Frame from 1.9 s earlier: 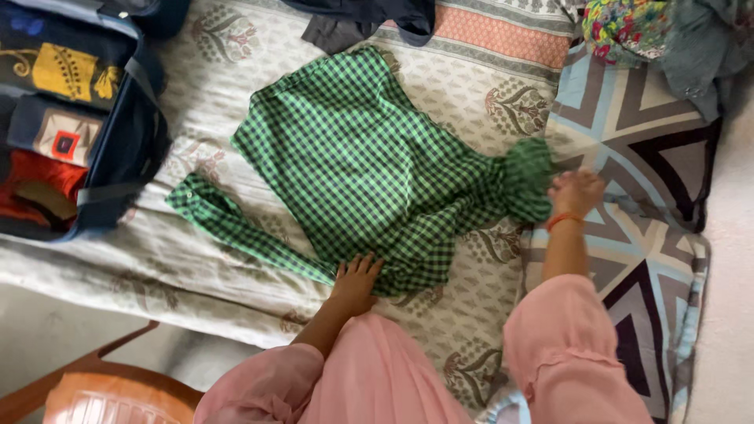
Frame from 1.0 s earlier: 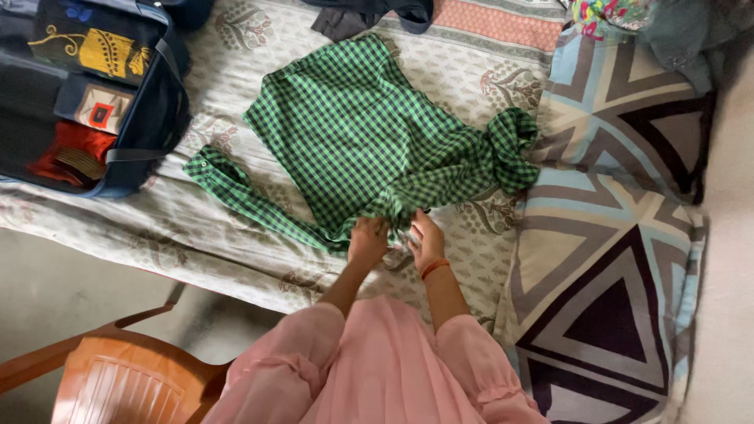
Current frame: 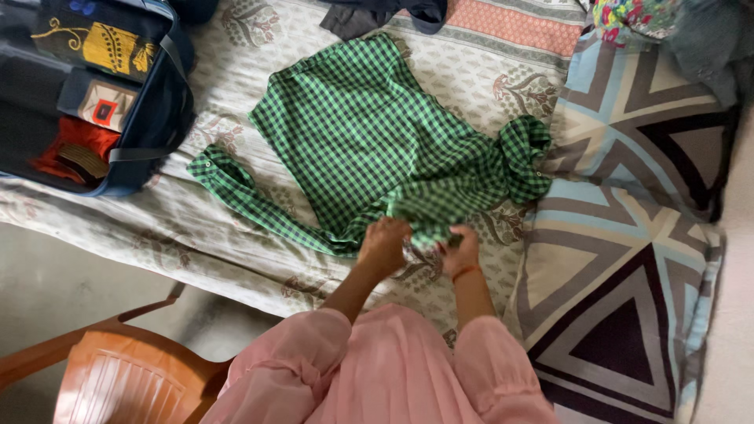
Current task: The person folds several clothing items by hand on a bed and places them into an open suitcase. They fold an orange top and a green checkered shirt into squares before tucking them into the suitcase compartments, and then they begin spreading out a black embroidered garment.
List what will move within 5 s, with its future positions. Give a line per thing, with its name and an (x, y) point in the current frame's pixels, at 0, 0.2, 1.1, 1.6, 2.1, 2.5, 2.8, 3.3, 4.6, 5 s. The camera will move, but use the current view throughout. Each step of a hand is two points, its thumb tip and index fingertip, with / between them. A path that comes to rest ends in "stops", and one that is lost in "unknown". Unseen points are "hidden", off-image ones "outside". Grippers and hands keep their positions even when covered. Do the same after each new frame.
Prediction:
green checkered shirt: (375, 151) (383, 161) (375, 163) (350, 170) (334, 175) (299, 169) (302, 163) (321, 167) (373, 149) (376, 137)
left hand: (400, 255)/(406, 244) (419, 285)/(426, 284) (300, 247)/(306, 220) (273, 265)/(279, 256) (212, 247)/(222, 236) (230, 262)/(247, 249) (229, 258)/(241, 237) (237, 255)/(244, 237) (253, 117)/(260, 105) (276, 64)/(275, 58)
right hand: (455, 226)/(456, 230) (473, 259)/(478, 266) (448, 266)/(436, 266) (349, 255)/(359, 266) (331, 300)/(331, 303) (267, 247)/(258, 242) (257, 247)/(260, 242) (279, 257)/(294, 265) (340, 176)/(346, 173) (338, 164)/(343, 164)

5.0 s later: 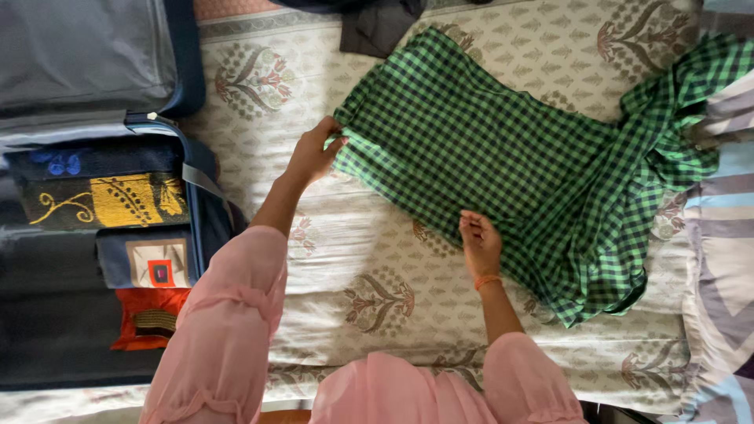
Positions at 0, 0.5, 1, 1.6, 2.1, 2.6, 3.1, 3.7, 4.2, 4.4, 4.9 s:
green checkered shirt: (507, 177) (509, 166) (510, 170) (525, 164) (535, 170) (564, 189) (529, 170) (518, 173) (536, 162) (521, 158) (520, 156)
left hand: (345, 139)/(338, 130) (360, 165)/(348, 134) (444, 260)/(461, 228) (484, 221)/(485, 213) (643, 151)/(613, 132) (693, 32)/(692, 28) (402, 156)/(406, 146) (360, 165)/(339, 152) (567, 241)/(582, 210) (559, 242)/(574, 212) (557, 241)/(574, 212)
right hand: (464, 219)/(463, 212) (496, 248)/(495, 241) (581, 291)/(586, 290) (583, 276)/(592, 272) (595, 266)/(601, 262) (597, 267)/(604, 262) (597, 267)/(605, 265) (595, 270)/(603, 271) (606, 269)/(614, 266) stops

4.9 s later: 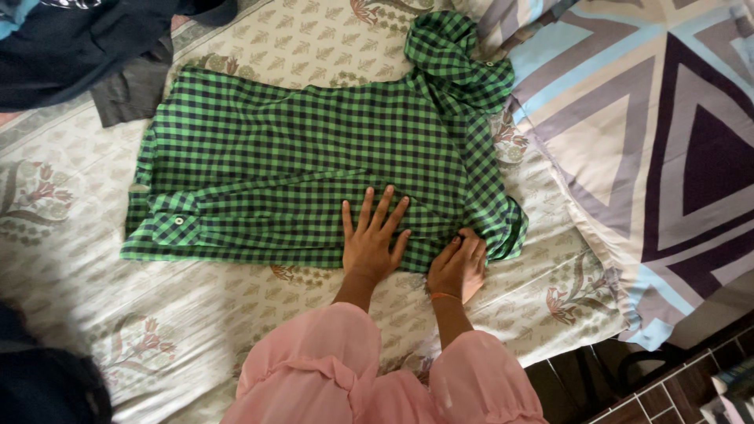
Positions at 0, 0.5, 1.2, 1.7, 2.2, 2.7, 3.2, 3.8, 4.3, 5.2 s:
green checkered shirt: (330, 167) (328, 169) (319, 168) (332, 168) (337, 159) (341, 158) (331, 163) (331, 164) (326, 166) (310, 153)
left hand: (407, 231)/(406, 197) (404, 227)/(403, 193) (398, 226)/(399, 189) (402, 225)/(403, 190) (405, 230)/(397, 198) (408, 222)/(401, 196) (403, 220)/(400, 193) (399, 217)/(399, 199) (411, 225)/(398, 191) (227, 68)/(216, 32)
right hand: (457, 238)/(462, 231) (451, 229)/(461, 227) (498, 150)/(510, 143) (505, 114)/(515, 109) (357, 152)/(366, 116) (380, 142)/(380, 128) (376, 150)/(375, 136) (379, 144)/(374, 137) (382, 144)/(377, 138) (362, 127)/(362, 113)

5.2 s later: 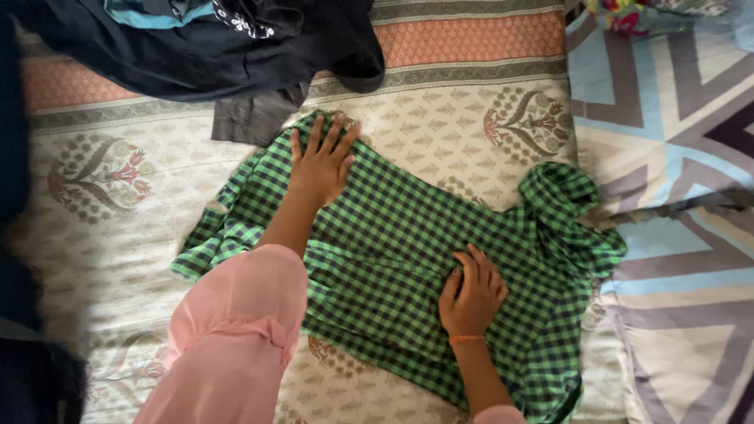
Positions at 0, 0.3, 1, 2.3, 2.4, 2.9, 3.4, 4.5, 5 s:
green checkered shirt: (395, 265) (401, 263) (379, 290) (377, 304) (385, 303) (377, 296) (378, 297) (407, 331) (412, 325)
left hand: (352, 156)/(359, 125) (307, 154)/(325, 121) (197, 224)/(208, 219) (313, 242)/(290, 206) (351, 279)/(344, 242) (381, 318)/(389, 288) (383, 317)/(390, 287) (453, 297)/(458, 271) (418, 306)/(410, 298)
right hand: (457, 267)/(461, 252) (517, 229)/(535, 192) (457, 343)/(466, 364) (387, 323)/(390, 318) (391, 322)/(393, 318) (392, 320)/(397, 314) (390, 320)/(395, 314) (496, 367)/(484, 358) (522, 370)/(517, 347)

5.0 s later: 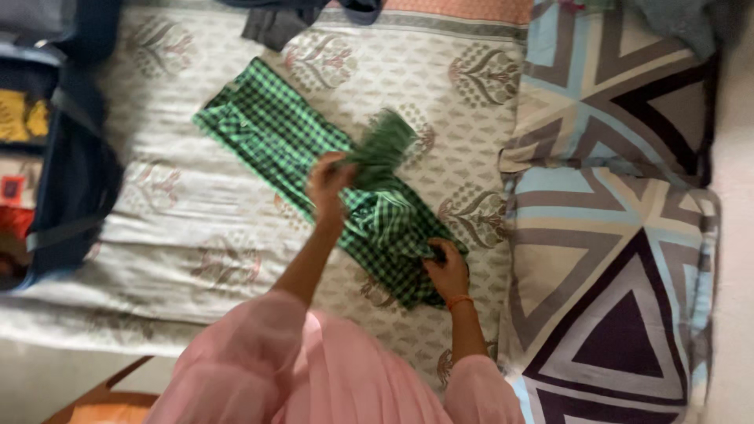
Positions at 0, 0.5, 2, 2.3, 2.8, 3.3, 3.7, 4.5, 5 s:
green checkered shirt: (342, 188) (338, 201) (329, 179) (308, 177) (328, 185) (298, 174) (295, 161) (307, 165) (321, 172)
left hand: (346, 168)/(340, 158) (245, 258)/(248, 260) (304, 153)/(275, 129) (303, 192)/(279, 165) (336, 227)/(331, 233) (285, 180)/(274, 147) (251, 114)/(245, 91) (244, 106)/(229, 81) (274, 136)/(279, 119)
right hand: (425, 257)/(428, 241) (427, 262)/(421, 238) (422, 228)/(426, 233) (399, 228)/(412, 216) (373, 245)/(366, 224) (310, 187)/(296, 170) (268, 160)/(275, 129) (272, 162)/(282, 135) (320, 129)/(337, 126)

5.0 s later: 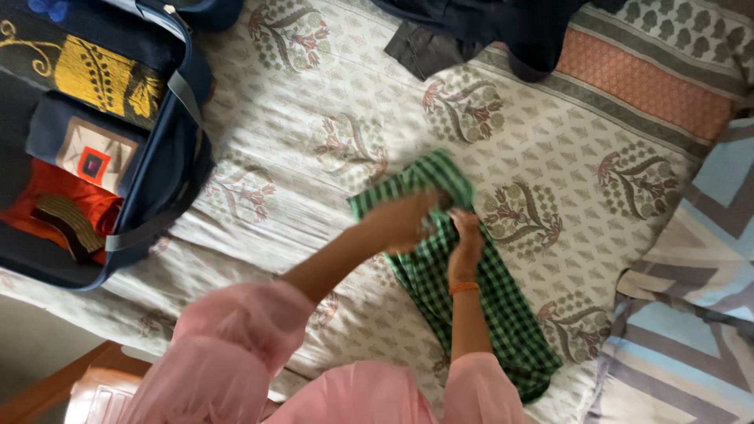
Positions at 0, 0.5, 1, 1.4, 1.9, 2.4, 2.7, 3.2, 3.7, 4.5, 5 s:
green checkered shirt: (459, 271) (461, 273) (453, 271) (459, 290) (475, 339) (484, 339) (487, 326) (490, 331) (517, 384) (508, 371) (524, 371)
left hand: (432, 225)/(440, 202) (414, 197)/(424, 176) (425, 209)/(439, 185) (415, 183)/(413, 166) (465, 318)/(465, 296) (449, 302)/(457, 270) (451, 294)/(460, 259) (450, 291)/(442, 241) outside/(514, 388) (495, 352)/(483, 322) (540, 397)/(532, 359)
right hand: (468, 215)/(476, 205) (474, 218)/(491, 199) (425, 218)/(448, 194) (429, 266)/(457, 235) (510, 329)/(507, 305) (464, 293)/(490, 268) (442, 275)/(470, 247) (455, 326)/(477, 299) (558, 401)/(530, 364) (529, 398)/(544, 403) (529, 392)/(527, 375)

